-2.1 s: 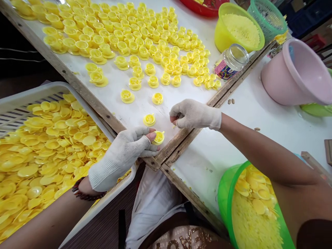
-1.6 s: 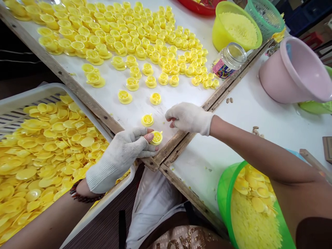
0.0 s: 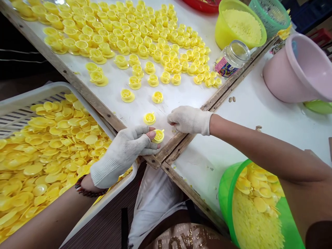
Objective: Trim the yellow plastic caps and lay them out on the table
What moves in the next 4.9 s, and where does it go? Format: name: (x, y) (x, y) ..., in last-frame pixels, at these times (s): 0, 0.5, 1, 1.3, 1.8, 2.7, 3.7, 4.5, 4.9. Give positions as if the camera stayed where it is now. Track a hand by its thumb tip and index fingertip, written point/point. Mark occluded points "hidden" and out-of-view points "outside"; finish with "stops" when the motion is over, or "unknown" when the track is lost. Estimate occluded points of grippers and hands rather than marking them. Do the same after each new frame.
yellow plastic cap: (158, 136) (158, 136) (158, 136) (158, 135) (157, 136) (158, 135) (244, 197) (303, 221) (197, 109)
left hand: (161, 133)/(159, 131) (161, 133)/(159, 131) (161, 134)/(159, 130) (159, 134)/(158, 130) (160, 134)/(160, 130) (158, 133)/(157, 131) (254, 200)/(232, 181) (324, 228)/(287, 201) (201, 109)/(195, 108)
right hand: (176, 126)/(173, 127) (181, 125)/(180, 122) (179, 126)/(177, 124) (174, 128)/(172, 131) (176, 120)/(176, 121) (197, 102)/(193, 104) (250, 202)/(239, 197) (315, 230)/(299, 212) (279, 212)/(268, 206)

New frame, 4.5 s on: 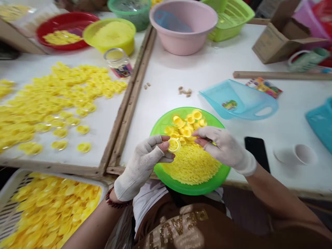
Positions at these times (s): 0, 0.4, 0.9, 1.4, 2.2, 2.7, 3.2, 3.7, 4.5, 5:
yellow plastic cap: (174, 145) (102, 122) (102, 103) hidden hidden hidden hidden hidden hidden hidden
yellow plastic cap: hidden hidden hidden hidden hidden (181, 144) (187, 142) (194, 148) (193, 147) (191, 147)
left hand: (173, 142)/(171, 139) (103, 120)/(102, 121) (101, 101)/(103, 104) (107, 93)/(111, 96) (174, 140)/(176, 140) (176, 146)/(182, 146) (190, 145)/(184, 146) (196, 145)/(190, 147) (192, 144)/(186, 147) (190, 146)/(185, 149)
right hand: (195, 143)/(190, 137) (187, 146)/(183, 147) (187, 145)/(182, 146) (185, 140)/(183, 141) (185, 156)/(181, 152) (186, 141)/(191, 150) (207, 112)/(203, 130) (215, 116)/(204, 134) (191, 149)/(198, 146) (193, 150)/(194, 145)

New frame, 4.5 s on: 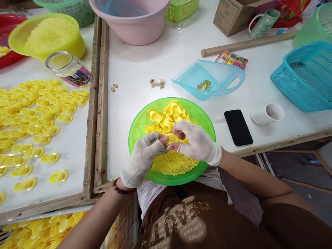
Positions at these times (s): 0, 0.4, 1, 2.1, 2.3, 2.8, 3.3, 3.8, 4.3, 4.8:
yellow plastic cap: (172, 140) (170, 141) (140, 138) hidden hidden hidden hidden hidden hidden hidden
yellow plastic cap: hidden hidden hidden hidden (153, 130) (152, 134) (172, 146) (170, 140) (145, 141) (71, 126)
left hand: (169, 138)/(166, 142) (168, 140)/(166, 144) (133, 136)/(135, 136) (84, 111)/(85, 108) (148, 137)/(148, 130) (150, 134)/(150, 135) (173, 143)/(170, 151) (167, 140)/(166, 139) (138, 138)/(140, 140) (69, 123)/(65, 123)
right hand: (170, 143)/(176, 138) (173, 143)/(174, 137) (183, 144)/(178, 142) (163, 133)/(161, 136) (162, 133)/(161, 135) (166, 169)/(169, 163) (172, 104)/(174, 126) (185, 111)/(186, 129) (181, 146)/(182, 148) (178, 143)/(179, 143)

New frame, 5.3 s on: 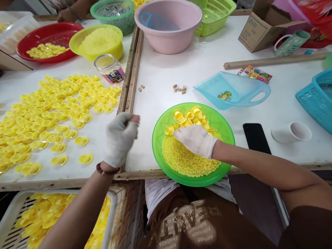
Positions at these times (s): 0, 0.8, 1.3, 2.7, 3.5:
yellow plastic cap: hidden (185, 142) (196, 148) hidden hidden
left hand: (148, 122)/(147, 126) (184, 141)/(181, 149) (196, 145)/(192, 151) (118, 112)/(118, 114) (180, 137)/(178, 142)
right hand: (184, 136)/(180, 139) (189, 134)/(197, 146) (204, 112)/(201, 129) (171, 131)/(169, 134) (182, 149)/(196, 156)

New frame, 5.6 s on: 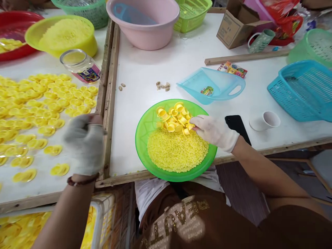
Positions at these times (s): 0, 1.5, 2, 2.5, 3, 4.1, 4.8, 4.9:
yellow plastic cap: (191, 125) (179, 146) (174, 139) (174, 141) (171, 141) (88, 125) stops
yellow plastic cap: hidden hidden hidden hidden hidden (166, 142) (170, 142) (175, 143)
left hand: (120, 120)/(121, 123) (183, 139)/(177, 145) (173, 133)/(175, 140) (174, 135)/(171, 139) (171, 136)/(169, 139) unknown
right hand: (194, 128)/(191, 128) (190, 108)/(189, 128) (177, 144)/(177, 137) (190, 143)/(186, 148) (190, 134)/(183, 135) (175, 148)/(169, 153) (178, 135)/(184, 140) (181, 121)/(187, 131)

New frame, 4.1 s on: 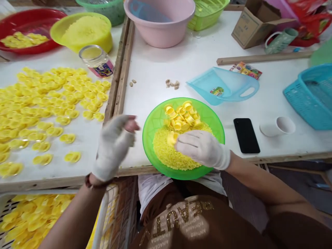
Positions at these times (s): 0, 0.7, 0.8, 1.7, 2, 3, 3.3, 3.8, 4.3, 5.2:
yellow plastic cap: (173, 139) (180, 139) (185, 141) (185, 142) (184, 140) (160, 137) (176, 139) (84, 129) (89, 127) (100, 122)
right hand: (182, 146)/(175, 151) (185, 133)/(190, 139) (190, 120)/(195, 130) (191, 135)/(193, 138) (189, 139)/(187, 139) (195, 142)/(193, 147) (186, 133)/(181, 135) (196, 133)/(194, 133) (196, 121)/(194, 123) (182, 144)/(189, 148)

